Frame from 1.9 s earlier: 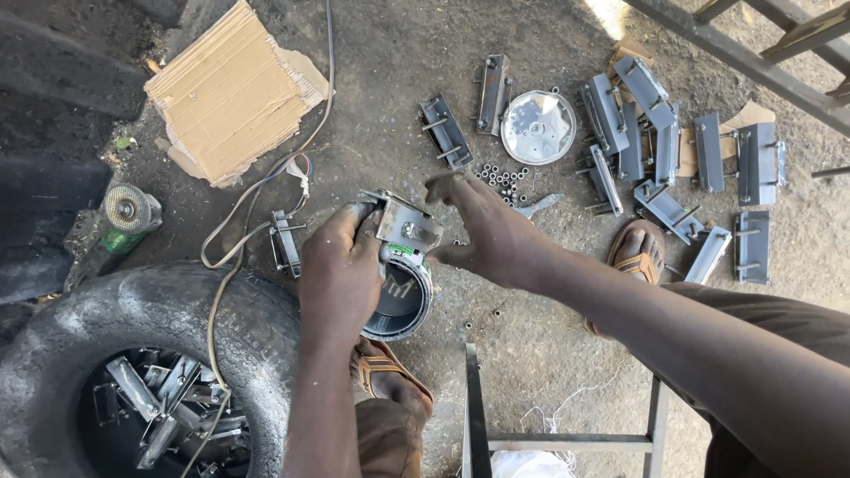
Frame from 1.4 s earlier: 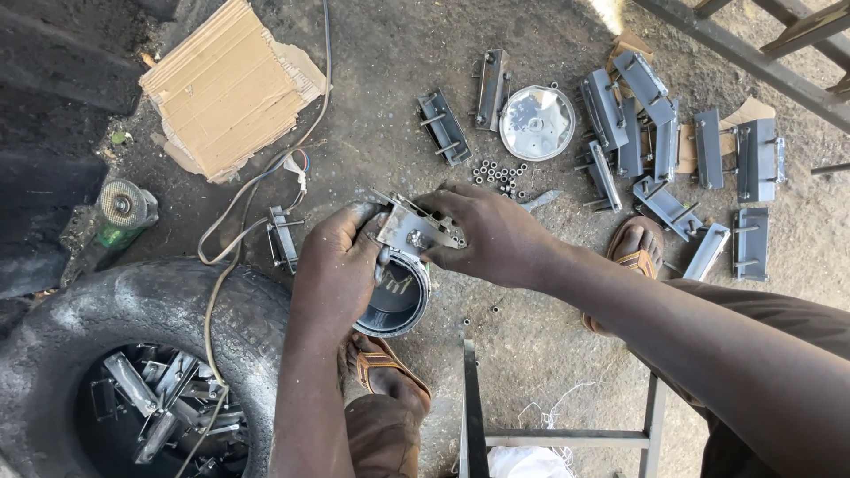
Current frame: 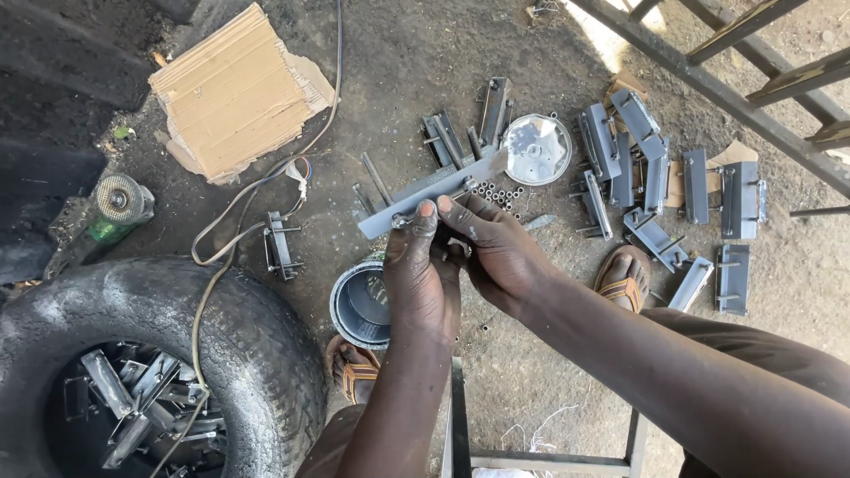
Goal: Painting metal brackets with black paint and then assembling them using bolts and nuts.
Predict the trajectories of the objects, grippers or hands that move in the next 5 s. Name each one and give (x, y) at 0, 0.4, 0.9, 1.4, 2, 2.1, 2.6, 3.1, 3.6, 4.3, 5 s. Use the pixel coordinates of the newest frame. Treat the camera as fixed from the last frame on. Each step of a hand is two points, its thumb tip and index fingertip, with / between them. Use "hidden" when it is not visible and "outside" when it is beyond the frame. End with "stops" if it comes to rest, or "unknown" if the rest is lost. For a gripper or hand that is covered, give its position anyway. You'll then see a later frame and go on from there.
grey painted angle bracket with bolts: (433, 194) (336, 203) (334, 231) (314, 237) (290, 235) (287, 235) (185, 280) (82, 332) (87, 318) (108, 299) (229, 237)
flat paintbrush: (538, 223) (538, 223) (516, 234) (511, 241) (507, 237) (498, 224) (369, 249) (363, 271) (364, 296) (380, 295) (445, 233)
left hand: (432, 197)/(422, 212) (335, 207)/(335, 214) (342, 236)/(301, 241) (322, 233)/(299, 242) (289, 233)/(276, 240) (284, 232)/(273, 238) (161, 285)/(187, 289) (36, 348)/(107, 332) (61, 327)/(104, 320) (88, 305)/(118, 305) (196, 243)/(229, 260)
right hand: (426, 229)/(432, 211) (432, 260)/(431, 234) (527, 241)/(527, 226) (534, 232)/(525, 225) (523, 244)/(523, 233) (511, 237)/(511, 224) (392, 259)/(393, 236) (385, 266)/(393, 262) (367, 299)/(371, 288) (383, 287)/(391, 289) (462, 223)/(458, 214)

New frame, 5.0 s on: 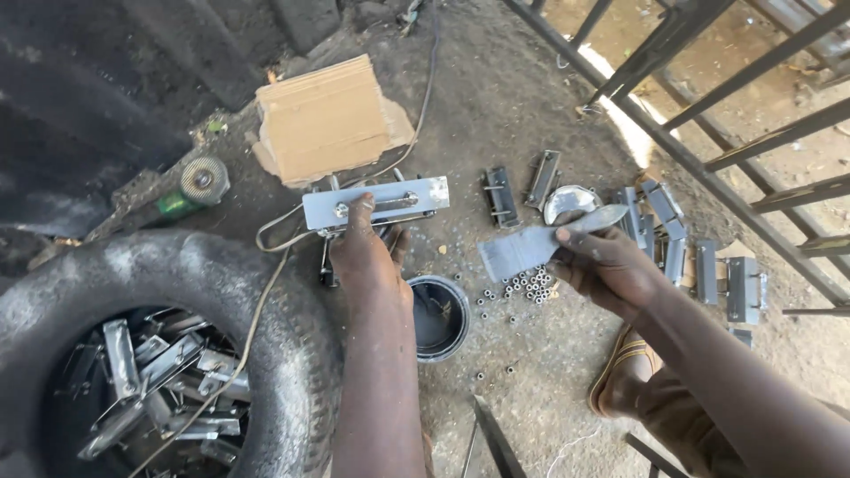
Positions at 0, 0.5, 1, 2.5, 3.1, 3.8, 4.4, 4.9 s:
grey painted angle bracket with bolts: (377, 203) (469, 206) (459, 205) (474, 196) (478, 204) (470, 204) (456, 188) (459, 191)
flat paintbrush: (547, 240) (593, 190) (585, 189) (632, 161) (623, 187) (609, 194) (637, 172) (641, 166)
left hand: (370, 194)/(352, 230) (474, 191)/(450, 224) (465, 193)/(439, 225) (476, 192)/(457, 199) (478, 238)/(454, 180) (471, 244)/(446, 184) (450, 219)/(426, 168) (451, 221)/(432, 170)
right hand: (560, 236)/(556, 229) (593, 184)/(595, 175) (583, 185)/(586, 176) (632, 154)/(638, 149) (645, 162)/(625, 178) (619, 175)/(613, 189) (656, 153)/(654, 163) (661, 154)/(657, 147)

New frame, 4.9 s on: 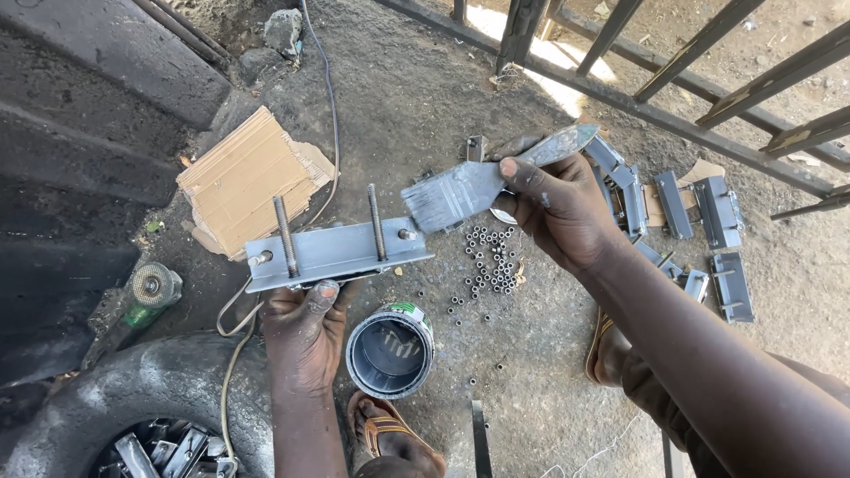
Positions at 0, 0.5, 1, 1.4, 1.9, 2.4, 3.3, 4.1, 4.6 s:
grey painted angle bracket with bolts: (337, 252) (335, 249) (335, 251) (343, 253) (355, 256) (406, 276) (457, 293) (419, 273) (415, 269)
flat paintbrush: (491, 179) (485, 188) (504, 175) (492, 204) (497, 206) (502, 152) (500, 169) (484, 197) (506, 197)
left hand: (337, 286)/(303, 243) (329, 282)/(305, 249) (350, 280)/(312, 239) (362, 281)/(326, 248) (372, 291)/(343, 258) (398, 299)/(389, 266) (446, 318)/(441, 278) (424, 294)/(397, 256) (421, 285)/(392, 263)
right hand: (504, 164)/(502, 154) (495, 173)/(501, 162) (507, 154)/(512, 152) (503, 182)/(499, 191) (498, 191)/(499, 198) (517, 144)/(510, 125) (507, 141)/(508, 144) (487, 167)/(490, 168) (504, 169)/(508, 167)

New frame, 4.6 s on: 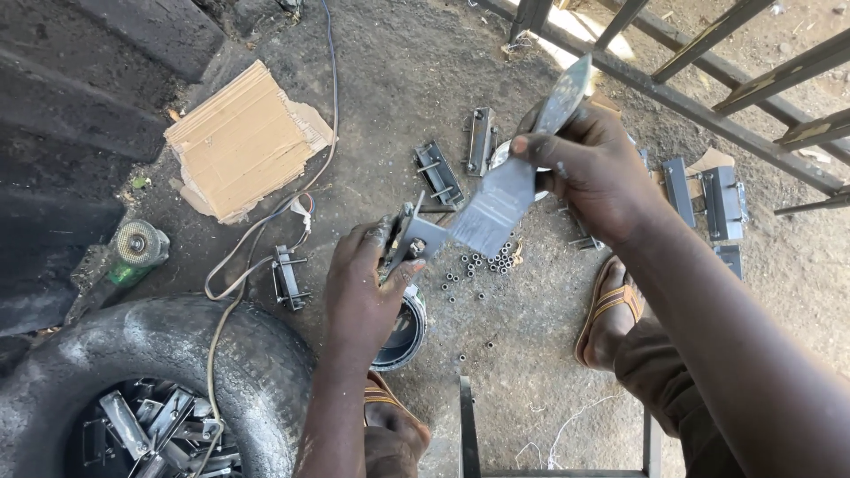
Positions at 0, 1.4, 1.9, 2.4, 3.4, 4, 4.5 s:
grey painted angle bracket with bolts: (414, 242) (428, 249) (450, 248) (402, 235) (399, 240) (405, 255) (407, 261)
flat paintbrush: (518, 170) (513, 160) (518, 163) (541, 141) (481, 274) (480, 276) (487, 287)
left hand: (420, 259)/(391, 234) (425, 279)/(411, 256) (450, 280)/(429, 249) (412, 258)/(383, 234) (415, 229)/(399, 256) (413, 232)/(411, 264) (424, 245)/(430, 275)
right hand: (519, 139)/(522, 138) (511, 135)/(519, 144) (514, 141)/(525, 150) (536, 118)/(544, 130) (434, 284)/(432, 247) (438, 259)/(425, 251) (452, 269)/(441, 262)

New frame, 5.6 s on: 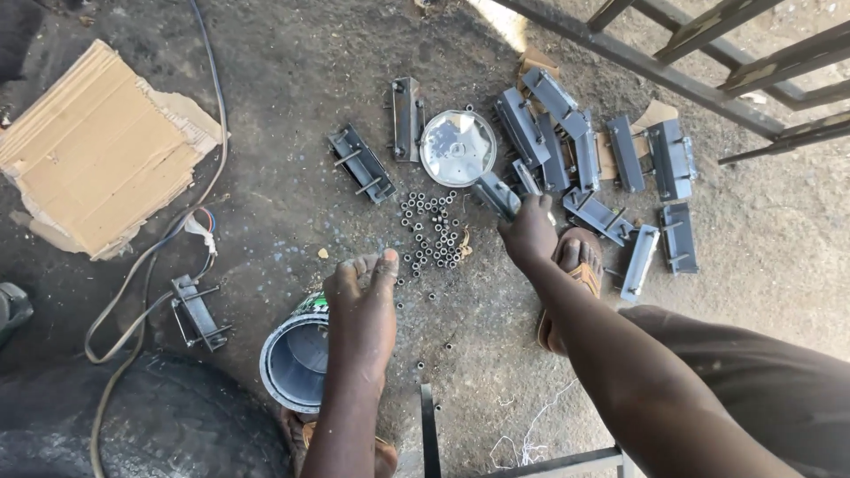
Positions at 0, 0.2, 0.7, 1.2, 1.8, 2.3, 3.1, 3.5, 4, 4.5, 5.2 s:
grey painted angle bracket with bolts: (498, 198) (502, 201) (498, 215) stops
flat paintbrush: hidden hidden (410, 211) (414, 221) (372, 289) (401, 270) (365, 219) (393, 280) (356, 284) (376, 297) (404, 254)
unpainted steel angle bracket: (361, 165) (361, 165) (361, 165) (363, 184) (211, 281) (303, 251) (290, 218) (281, 250) (229, 262) (262, 256) (259, 261)
long steel U-bolt: hidden hidden hidden hidden (288, 196) (382, 201) (369, 209) (383, 222) (360, 233) (386, 257) (311, 260)
short steel U-bolt: hidden hidden hidden hidden (330, 189) hidden hidden hidden hidden (360, 183) (360, 183)
left hand: (390, 250)/(375, 264) (401, 238)/(391, 254) (375, 236)/(377, 246) (326, 241)/(342, 259) (189, 241)/(260, 236) (283, 225)/(317, 230) (315, 232)/(322, 234) (292, 247)/(297, 244) (256, 263)/(275, 256) (271, 259)/(282, 256) (251, 245)/(271, 233)
right hand: (500, 226)/(519, 209) (508, 229)/(531, 210) (382, 190)/(395, 172) (387, 204)/(393, 204) (297, 301)/(289, 288) (335, 291)/(362, 257) (345, 261)/(370, 228) (316, 268)/(334, 262) (311, 303)/(326, 303) (309, 285)/(333, 289) (322, 229)/(334, 210)

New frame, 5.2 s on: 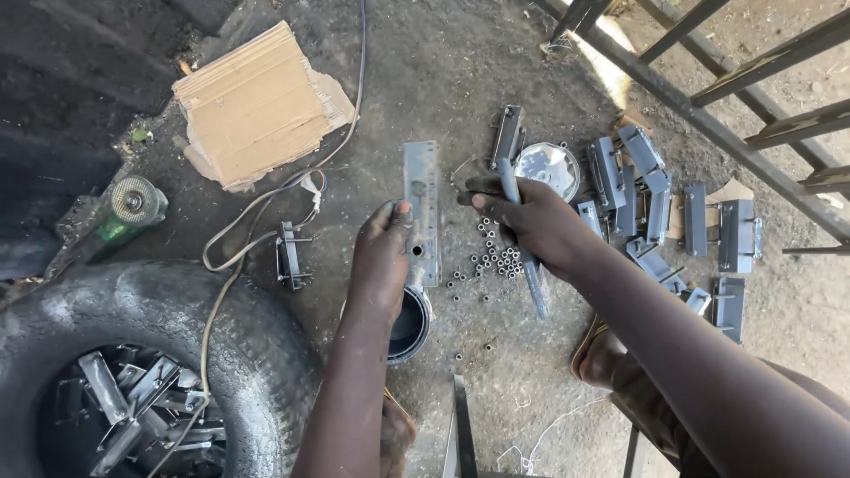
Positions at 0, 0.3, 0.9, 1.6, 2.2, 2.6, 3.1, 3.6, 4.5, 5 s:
flat paintbrush: (522, 239) (528, 229) (548, 158) (488, 268) (440, 355) (406, 310) (380, 302) (381, 305) (422, 213) (444, 191)
unpainted steel angle bracket: (421, 214) (455, 224) (423, 189) (321, 198) (262, 235) (214, 290) (160, 301) (157, 292) (296, 245) (405, 219)
long steel U-bolt: (397, 238) (374, 233) (374, 233) (374, 233) (374, 233) (374, 233) (374, 233) (374, 233) (374, 233) hidden
left hand: (408, 202)/(413, 199) (442, 211)/(453, 220) (408, 199)/(417, 210) (308, 213)/(309, 213) (258, 258)/(266, 262) (223, 314)/(236, 308) (166, 319)/(193, 307) (166, 320)/(179, 293) (302, 294)/(296, 269) (381, 254)/(386, 244)
right hand: (471, 203)/(472, 194) (487, 184)/(484, 184) (516, 138)/(508, 161) (510, 327)/(465, 314) (406, 366)/(388, 343) (397, 298)/(401, 290) (369, 312)/(380, 300) (379, 299)/(388, 301) (426, 212)/(426, 195) (442, 191)/(450, 176)

